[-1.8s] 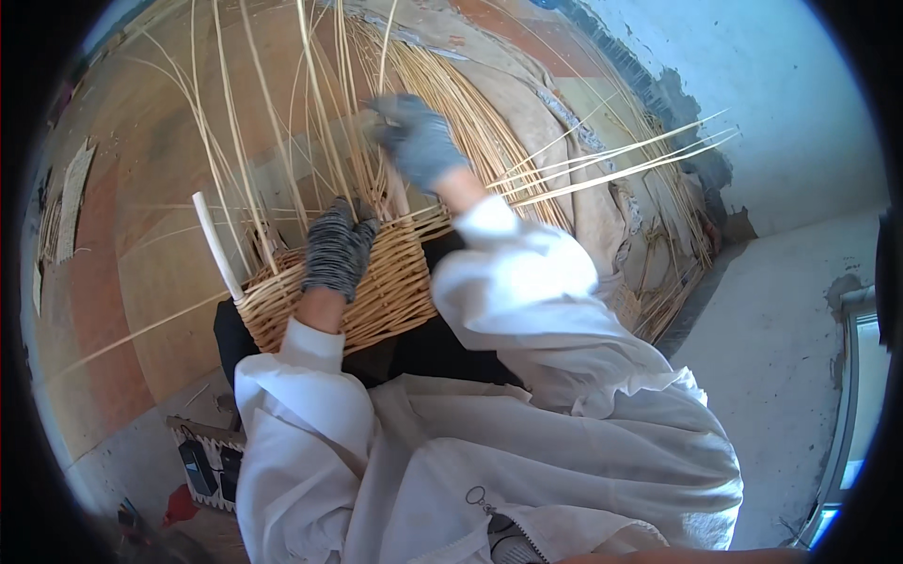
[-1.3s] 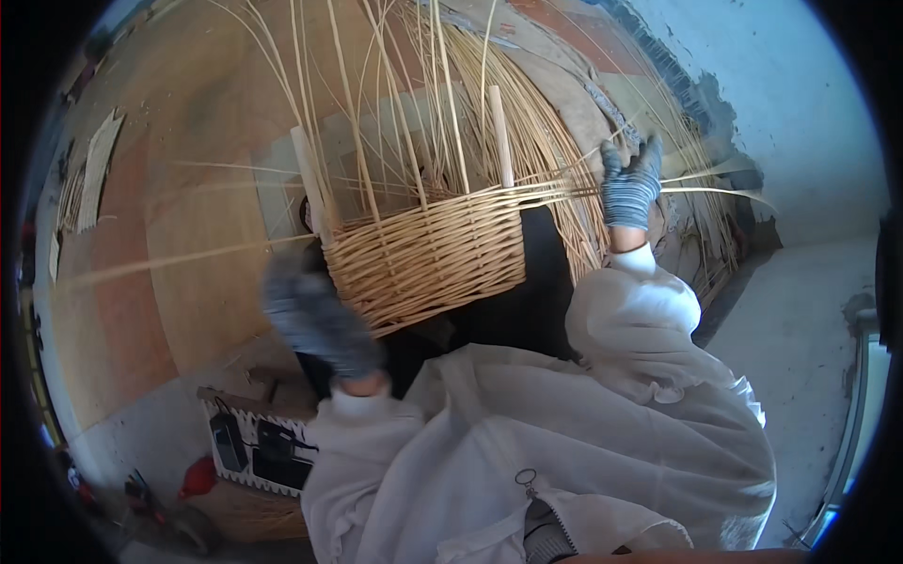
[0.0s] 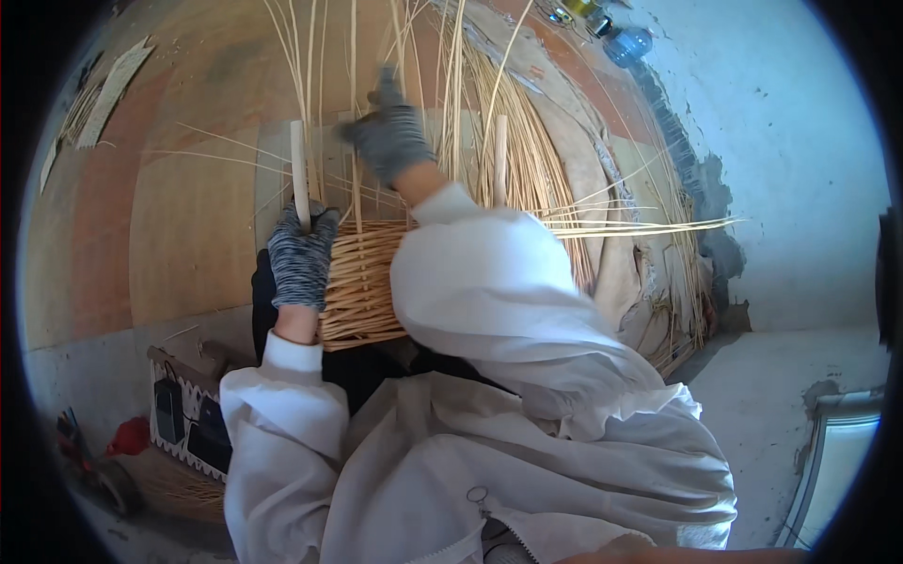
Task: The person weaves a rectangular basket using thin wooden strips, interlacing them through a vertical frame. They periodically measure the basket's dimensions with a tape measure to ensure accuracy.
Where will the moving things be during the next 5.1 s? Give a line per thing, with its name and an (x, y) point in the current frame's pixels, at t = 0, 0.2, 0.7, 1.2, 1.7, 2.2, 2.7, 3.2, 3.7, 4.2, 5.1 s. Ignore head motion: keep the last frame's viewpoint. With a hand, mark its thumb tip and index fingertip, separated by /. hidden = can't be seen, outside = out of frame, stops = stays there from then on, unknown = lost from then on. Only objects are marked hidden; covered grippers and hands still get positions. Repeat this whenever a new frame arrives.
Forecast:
rectangular wicker basket: (370, 282) (421, 276) (427, 278) (411, 313) (419, 299) (428, 288) (414, 289) (414, 289) (401, 295) (388, 306) (329, 285)
blue tape measure: hidden hidden hidden hidden (546, 431) (531, 435) (564, 394) (577, 315) (585, 152) (561, 157) (543, 425)
left hand: (325, 225)/(315, 213) (357, 217)/(339, 191) (463, 220)/(434, 199) (408, 227)/(405, 220) (451, 261)/(433, 218) (448, 343)/(450, 311) (529, 409)/(530, 394) (385, 344)/(378, 332) (272, 175)/(275, 172) (255, 176)/(254, 178) (269, 216)/(279, 212)
right hand: (368, 122)/(384, 89) (460, 184)/(457, 163) (549, 235)/(564, 206) (455, 268)/(464, 243) (511, 434)/(513, 431) (533, 495)/(537, 492) (559, 393)/(556, 385) (430, 356)/(419, 324) (575, 159)/(570, 143) (560, 158)/(558, 142) (538, 425)/(541, 424)

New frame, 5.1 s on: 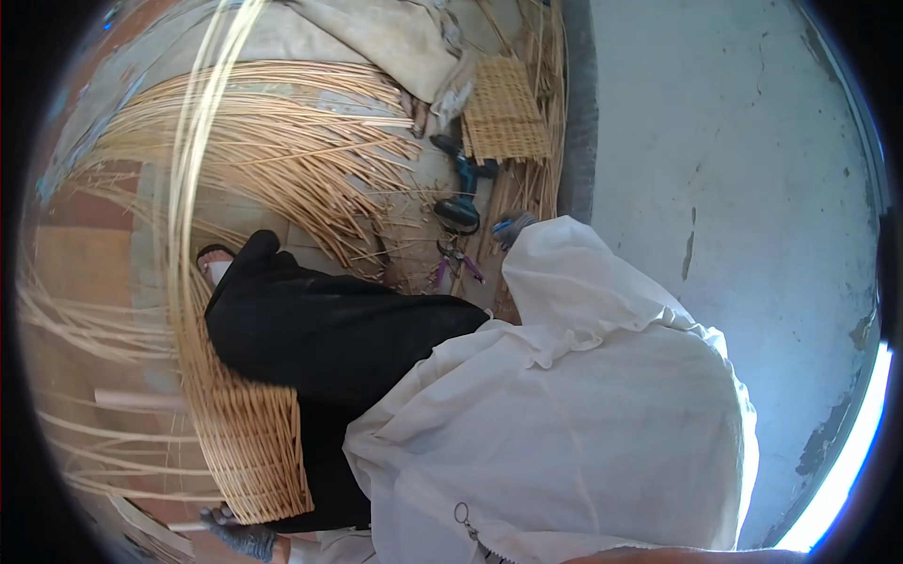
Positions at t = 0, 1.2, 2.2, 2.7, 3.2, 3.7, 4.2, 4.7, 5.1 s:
rectangular wicker basket: (254, 448) (241, 423) (264, 437) (266, 405) (267, 430) (266, 442) (264, 407) (260, 420) (262, 412)
blue tape measure: (501, 227) hidden (444, 231) hidden hidden hidden hidden hidden hidden
flat wooden spacer stick: hidden hidden (380, 137) (390, 175) (159, 425) (153, 408) (194, 445) (200, 439) (200, 427)
left hand: (207, 513)/(203, 499) (213, 193)/(221, 187) (211, 496)/(213, 488) (208, 502)/(198, 480) (181, 503)/(178, 476) (175, 493)/(175, 477) (201, 506)/(202, 476) (218, 487)/(221, 478) (222, 488)/(222, 480)
right hand: (496, 237)/(498, 228) (391, 156)/(395, 144) (438, 155)/(434, 158) (377, 165)/(368, 164) (180, 459)/(169, 450) (185, 464)/(172, 461) (182, 400)/(166, 406) (182, 397)/(168, 403) (174, 371)/(178, 348)

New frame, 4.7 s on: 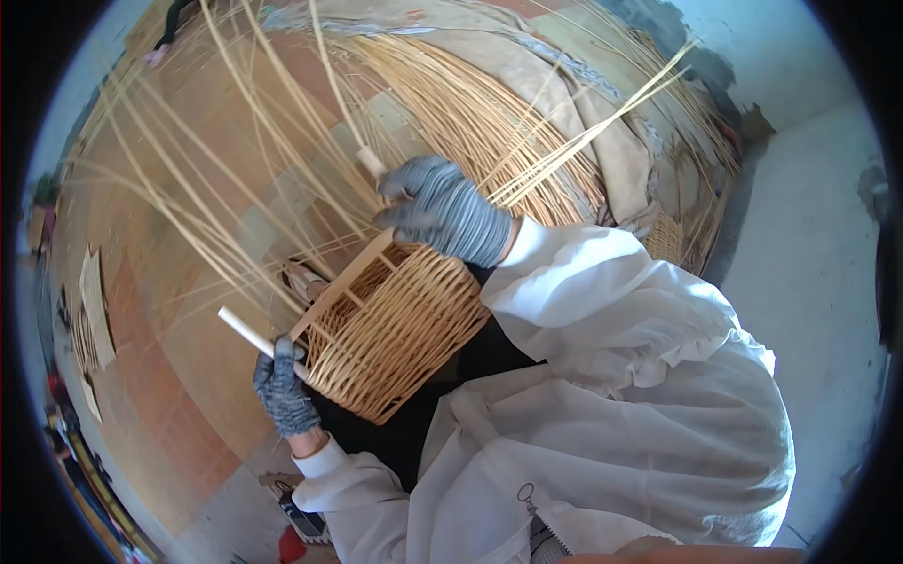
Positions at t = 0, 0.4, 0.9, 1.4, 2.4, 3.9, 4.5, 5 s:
rectangular wicker basket: (395, 327) (396, 325) (396, 329) (396, 329) (396, 327) (402, 320) (414, 311) (416, 311)
blue tape measure: hidden hidden hidden hidden hidden (593, 249) (524, 264) (519, 269)
flat wooden spacer stick: (343, 283) (347, 278) (345, 280) (341, 265) (338, 271) (341, 261) (339, 262) (344, 256)
left hand: (282, 340)/(287, 338) (287, 344)/(288, 340) (286, 345)/(287, 336) (278, 333)/(282, 322) (261, 341)/(271, 328) (254, 333)/(271, 331) (269, 328)/(291, 324) (281, 316)/(295, 305)
right hand: (400, 234)/(384, 224) (401, 216)/(404, 210) (406, 211)/(401, 210) (405, 199)/(398, 207) (544, 168)/(517, 177) (606, 237)/(577, 239) (537, 227)/(508, 235) (533, 221)/(509, 225)

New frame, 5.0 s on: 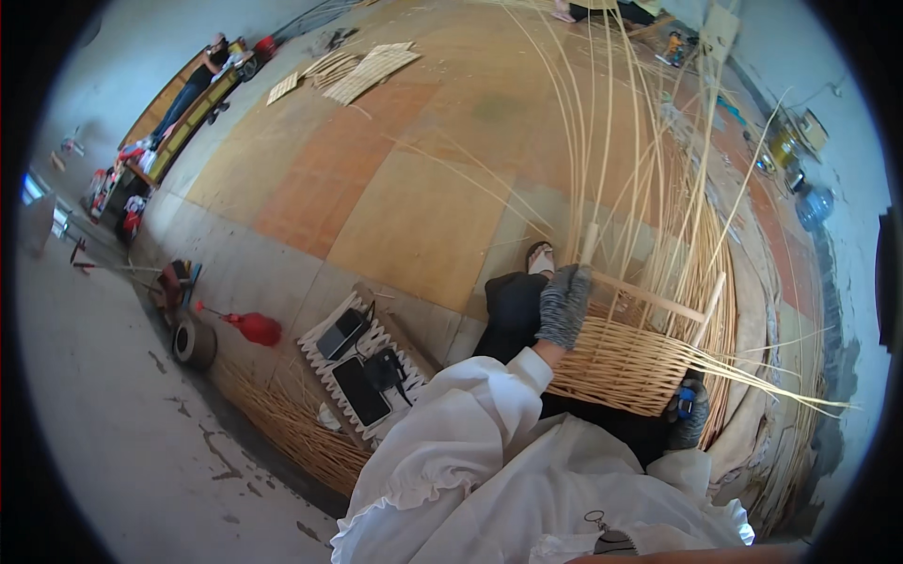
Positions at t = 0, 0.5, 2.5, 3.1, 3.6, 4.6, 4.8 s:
blue tape measure: (686, 400) (680, 395) (747, 319) (751, 317) (739, 298) stops
left hand: (582, 271)/(587, 277) (582, 272)/(581, 283) (502, 210)/(500, 216) (581, 219)/(574, 214) (566, 216)/(559, 212) (572, 201)/(564, 197) (577, 202)/(564, 200)
right hand: (704, 392)/(689, 383) (698, 396)/(682, 386) (732, 328)/(733, 321) (739, 305)/(738, 308) (742, 297)/(743, 301) (738, 293)/(738, 294) (735, 299)/(735, 300)

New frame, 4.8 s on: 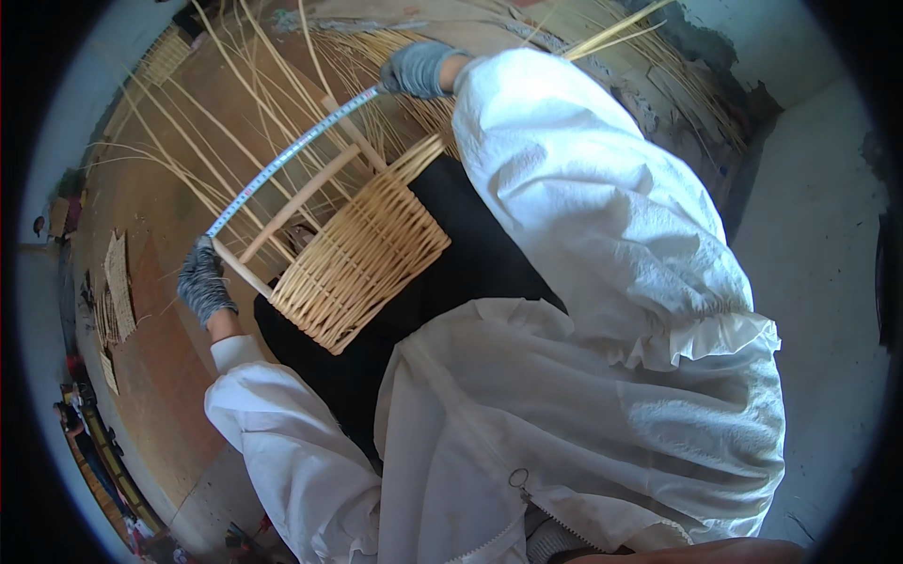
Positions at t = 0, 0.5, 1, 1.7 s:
blue tape measure: (387, 87) (382, 76) (378, 75) (516, 201)
left hand: (206, 237)/(208, 242) (214, 237)/(216, 232) (208, 246)/(210, 239) (243, 243)/(250, 244)
right hand: (384, 88)/(393, 86) (380, 75)/(388, 76) (368, 79)/(382, 76) (511, 206)/(518, 210)

